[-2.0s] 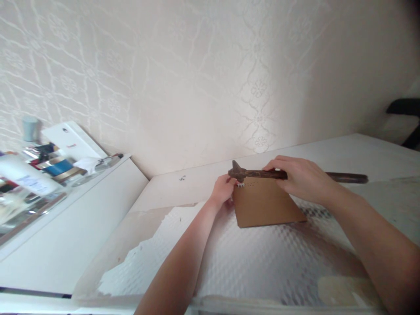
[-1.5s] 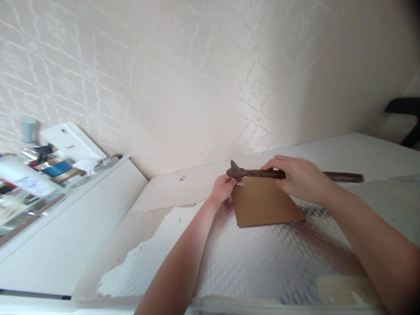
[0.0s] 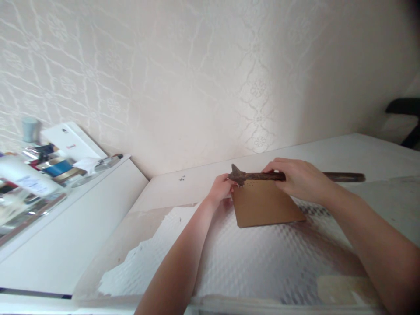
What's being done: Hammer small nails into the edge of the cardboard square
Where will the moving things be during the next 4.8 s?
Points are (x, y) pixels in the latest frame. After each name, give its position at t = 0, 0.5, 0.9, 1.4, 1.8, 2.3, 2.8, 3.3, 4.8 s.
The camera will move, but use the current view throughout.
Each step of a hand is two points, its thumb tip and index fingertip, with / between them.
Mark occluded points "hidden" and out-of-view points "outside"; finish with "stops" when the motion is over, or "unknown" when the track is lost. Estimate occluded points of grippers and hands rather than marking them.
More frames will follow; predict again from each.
wooden-handled hammer: (282, 177) (282, 176) (283, 176) (284, 174) (291, 167) (297, 168) (299, 169) (296, 170) (306, 179)
left hand: (236, 185)/(237, 184) (236, 184)/(236, 184) (237, 184)/(238, 184) (239, 183)/(240, 182) (242, 183)/(241, 179) (241, 185)/(241, 180) (240, 182)/(239, 179) (229, 177)/(232, 174) (191, 172)/(191, 172)
right hand: (278, 179)/(264, 177) (278, 179)/(263, 177) (278, 179)/(264, 177) (278, 178)/(266, 174) (288, 169)/(284, 156) (297, 172)/(297, 159) (298, 169)/(299, 161) (289, 168)/(290, 159) (252, 181)/(249, 181)

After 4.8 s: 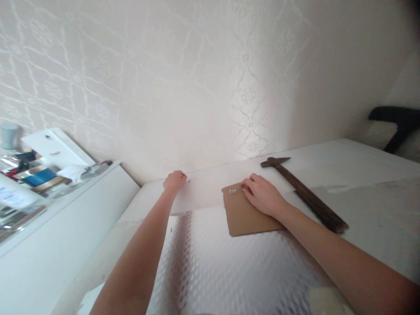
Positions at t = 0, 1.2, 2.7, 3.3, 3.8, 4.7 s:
wooden-handled hammer: (297, 185) (297, 185) (297, 185) (298, 184) (296, 182) (289, 172)
small silver nail: hidden (214, 172) (241, 186) (239, 188) stops
left hand: (185, 178)/(185, 179) (213, 173)/(216, 174) (237, 189)/(240, 189) (237, 187)/(241, 189) (237, 190)/(241, 188) (236, 183)/(241, 189)
right hand: (245, 188)/(243, 188) (246, 188)/(243, 188) (247, 188)/(243, 187) (280, 179)/(288, 166) (287, 180)/(290, 171) (282, 172)/(276, 164)

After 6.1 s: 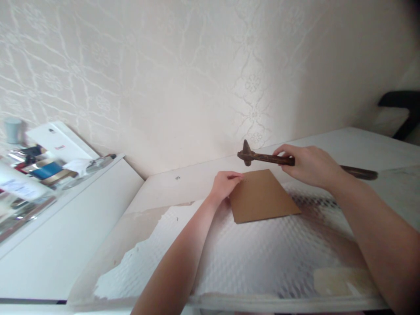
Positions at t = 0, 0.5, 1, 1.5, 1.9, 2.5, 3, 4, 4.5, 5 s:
wooden-handled hammer: (291, 161) (292, 162) (290, 163) (286, 167) (285, 168) (288, 165) (288, 164) (285, 168) stops
left hand: (241, 179)/(244, 177) (242, 180)/(244, 178) (240, 178)/(244, 180) (233, 175)/(240, 179) (233, 170)/(241, 175) (240, 176)/(243, 178) (241, 180)/(242, 178) (236, 178)/(242, 178) stops
right hand: (285, 164)/(274, 157) (285, 165)/(274, 159) (280, 168)/(272, 162) (278, 173)/(268, 170) (276, 174)/(266, 170) (277, 169)/(269, 164) (279, 168)/(270, 164) (276, 174)/(267, 171) stops

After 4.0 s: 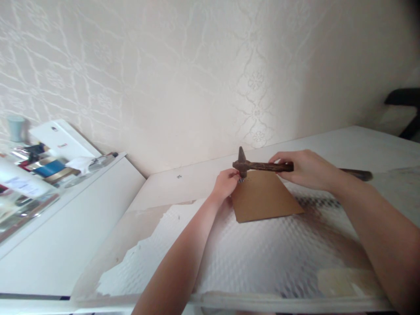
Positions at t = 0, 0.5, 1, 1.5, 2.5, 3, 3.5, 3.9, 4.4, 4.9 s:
wooden-handled hammer: (289, 167) (289, 166) (289, 166) (288, 166) (289, 167) (288, 166) (313, 162) (314, 163) (311, 170) (314, 174)
left hand: (238, 177)/(244, 177) (238, 177)/(244, 176) (237, 177)/(243, 178) (238, 177)/(242, 177) (238, 177)/(243, 176) (238, 177)/(243, 177) (240, 179)/(243, 176) (241, 178)/(243, 176) (233, 172)/(236, 171) (216, 168)/(218, 166)
right hand: (279, 173)/(269, 170) (278, 173)/(269, 170) (279, 173)/(269, 170) (278, 173)/(269, 170) (278, 174)/(269, 171) (277, 172)/(269, 168) (306, 159)/(301, 150) (307, 162)/(301, 153) (300, 168)/(296, 161) (253, 179)/(248, 174)

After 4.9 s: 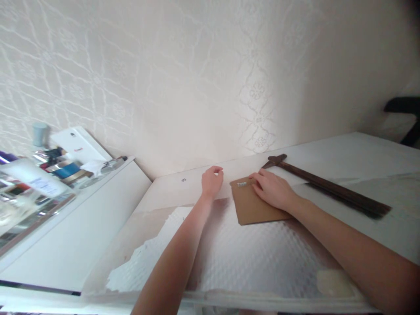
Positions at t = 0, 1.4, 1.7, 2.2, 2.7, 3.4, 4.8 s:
wooden-handled hammer: (314, 179) (314, 179) (314, 179) (314, 179) (314, 179) (314, 179) (298, 172)
small silver nail: hidden (215, 169) (246, 174) (249, 179) (250, 179) (250, 179) hidden
left hand: (219, 172)/(221, 170) (215, 168)/(215, 170) (244, 173)/(246, 173) (246, 180)/(248, 180) stops
right hand: (256, 183)/(250, 178) (253, 181)/(249, 181) (253, 181)/(249, 180) (254, 181)/(249, 181) (254, 181)/(249, 181) (255, 181)/(249, 181) (287, 171)/(280, 163)

